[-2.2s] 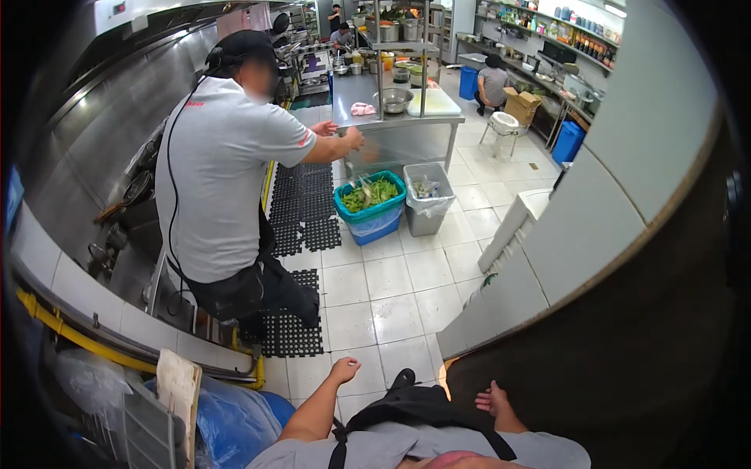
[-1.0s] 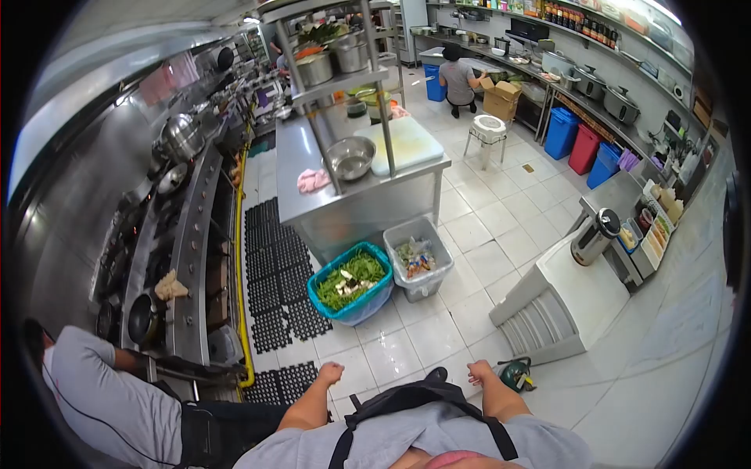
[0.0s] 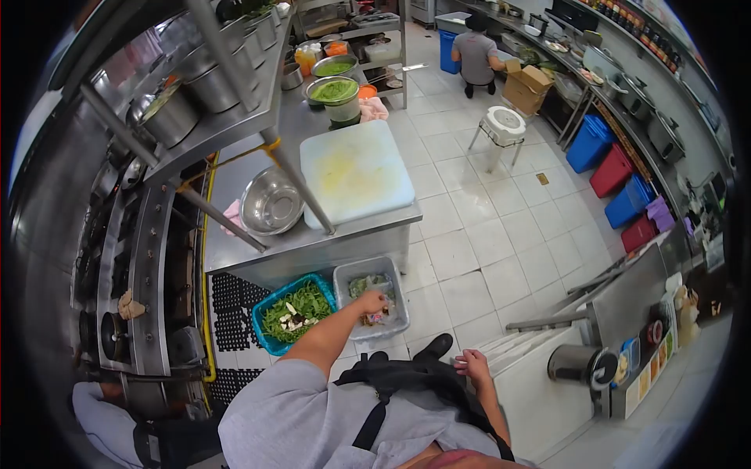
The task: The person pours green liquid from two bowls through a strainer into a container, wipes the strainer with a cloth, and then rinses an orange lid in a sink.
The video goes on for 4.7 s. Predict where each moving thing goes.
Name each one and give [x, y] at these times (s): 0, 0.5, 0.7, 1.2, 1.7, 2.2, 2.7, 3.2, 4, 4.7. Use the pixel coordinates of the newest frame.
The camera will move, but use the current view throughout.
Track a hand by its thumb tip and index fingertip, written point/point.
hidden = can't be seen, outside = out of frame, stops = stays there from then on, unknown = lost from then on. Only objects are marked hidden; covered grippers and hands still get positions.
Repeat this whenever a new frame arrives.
metal strainer with green puree: [332, 90] [332, 90] [332, 90] [332, 90] [332, 90] [333, 89] [328, 86] [335, 62] stops
left hand: [387, 305]/[382, 304] [441, 241]/[440, 244] [426, 197]/[429, 201] [430, 126]/[434, 130] [418, 106]/[419, 109] [378, 95]/[378, 97] [381, 94]/[380, 96] [391, 99]/[391, 103] [382, 97]/[382, 102] [348, 84]/[352, 100]
right hand: [465, 350]/[463, 351] [513, 272]/[509, 275] [501, 241]/[498, 245] [496, 161]/[493, 169] [424, 57]/[420, 72] [396, 56]/[394, 62] [389, 45]/[388, 50] [379, 42]/[377, 46] [447, 117]/[446, 120] [415, 95]/[417, 100]

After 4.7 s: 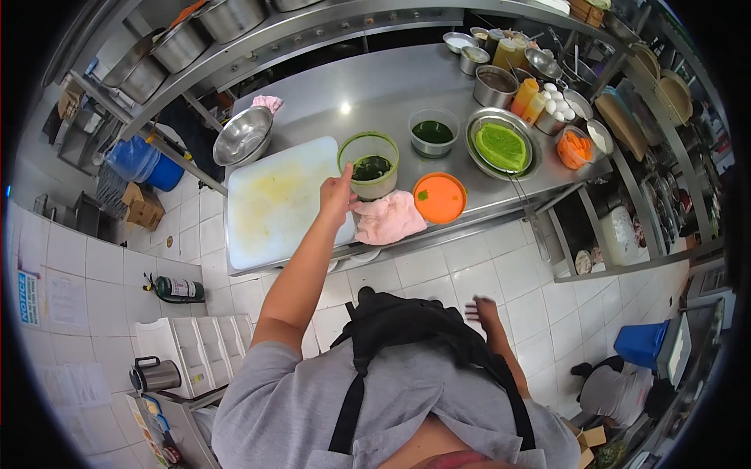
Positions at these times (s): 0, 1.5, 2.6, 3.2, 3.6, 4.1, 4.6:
round orange lid: [439, 198] [420, 257] [188, 369] [393, 362] [499, 419] [562, 420] [612, 395]
left hand: [350, 164]/[348, 181] [381, 247]/[399, 254] [190, 392]/[193, 389] [302, 355]/[313, 351] [418, 391]/[418, 387] [449, 347]/[442, 345] [553, 287]/[545, 287]
right hand: [476, 296]/[473, 299] [453, 251]/[447, 256] [215, 355]/[221, 362] [378, 388]/[379, 377] [496, 442]/[496, 433] [565, 437]/[564, 430] [615, 404]/[614, 398]

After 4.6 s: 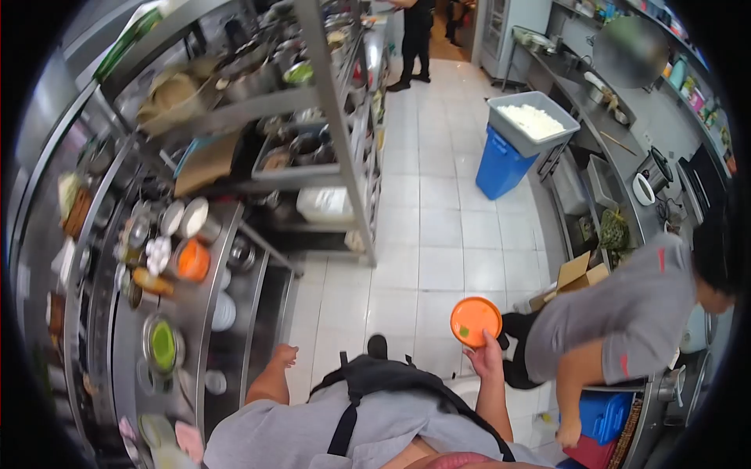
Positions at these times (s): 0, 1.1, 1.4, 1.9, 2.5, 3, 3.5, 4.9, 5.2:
round orange lid: [476, 322] [487, 88] [500, 79] [497, 57] [500, 51] [513, 46] [517, 39] [567, 58] [573, 66]
left hand: [302, 348]/[299, 354] [392, 171]/[391, 176] [416, 111]/[415, 114] [425, 82]/[423, 85] [440, 62]/[438, 65] [502, 40]/[504, 46] [512, 36]/[515, 39] [564, 54]/[565, 57] [571, 62]/[572, 66]
right hand: [487, 330]/[479, 325] [496, 90]/[491, 91] [506, 80]/[502, 81] [502, 59]/[500, 60] [502, 52]/[500, 53] [517, 46]/[515, 49] [525, 40]/[523, 43] [588, 67]/[589, 70] [584, 66]/[584, 69]

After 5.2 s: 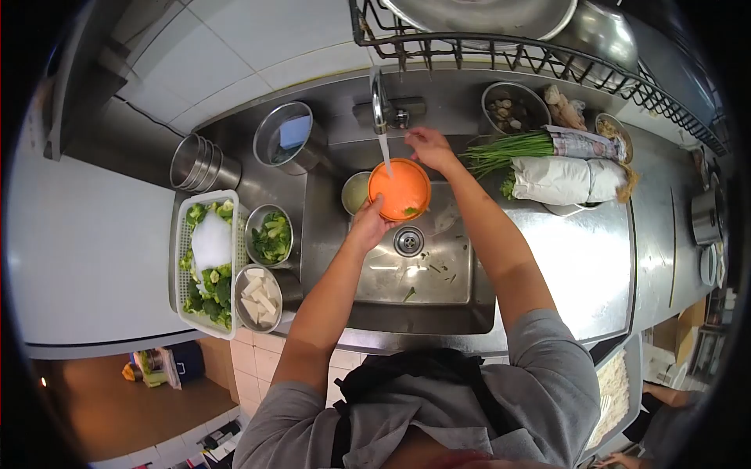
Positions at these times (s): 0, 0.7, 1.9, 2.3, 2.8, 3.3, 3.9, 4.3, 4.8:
round orange lid: [399, 190] [398, 186] [386, 271] [371, 299] [369, 297] [377, 341] [376, 327] [426, 379] [553, 437]
left hand: [379, 194]/[388, 192] [397, 155]/[389, 150] [369, 287]/[373, 273] [362, 316]/[363, 305] [346, 320]/[345, 309] [358, 339]/[369, 331] [361, 341]/[364, 329] [414, 386]/[415, 375] [537, 438]/[546, 438]
right hand: [407, 133]/[407, 137] [411, 186]/[397, 193] [390, 151]/[386, 150] [403, 94]/[395, 108] [392, 298]/[385, 278] [417, 365]/[429, 353] outside outside outside

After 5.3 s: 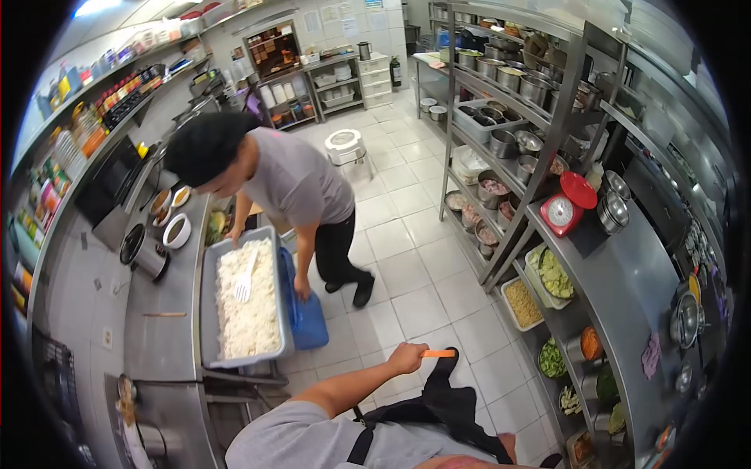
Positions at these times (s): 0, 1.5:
round orange lid: [438, 353] [404, 123]
left hand: [417, 357]/[424, 353] [398, 125]/[395, 127]
right hand: [499, 431]/[499, 431] [417, 112]/[404, 116]

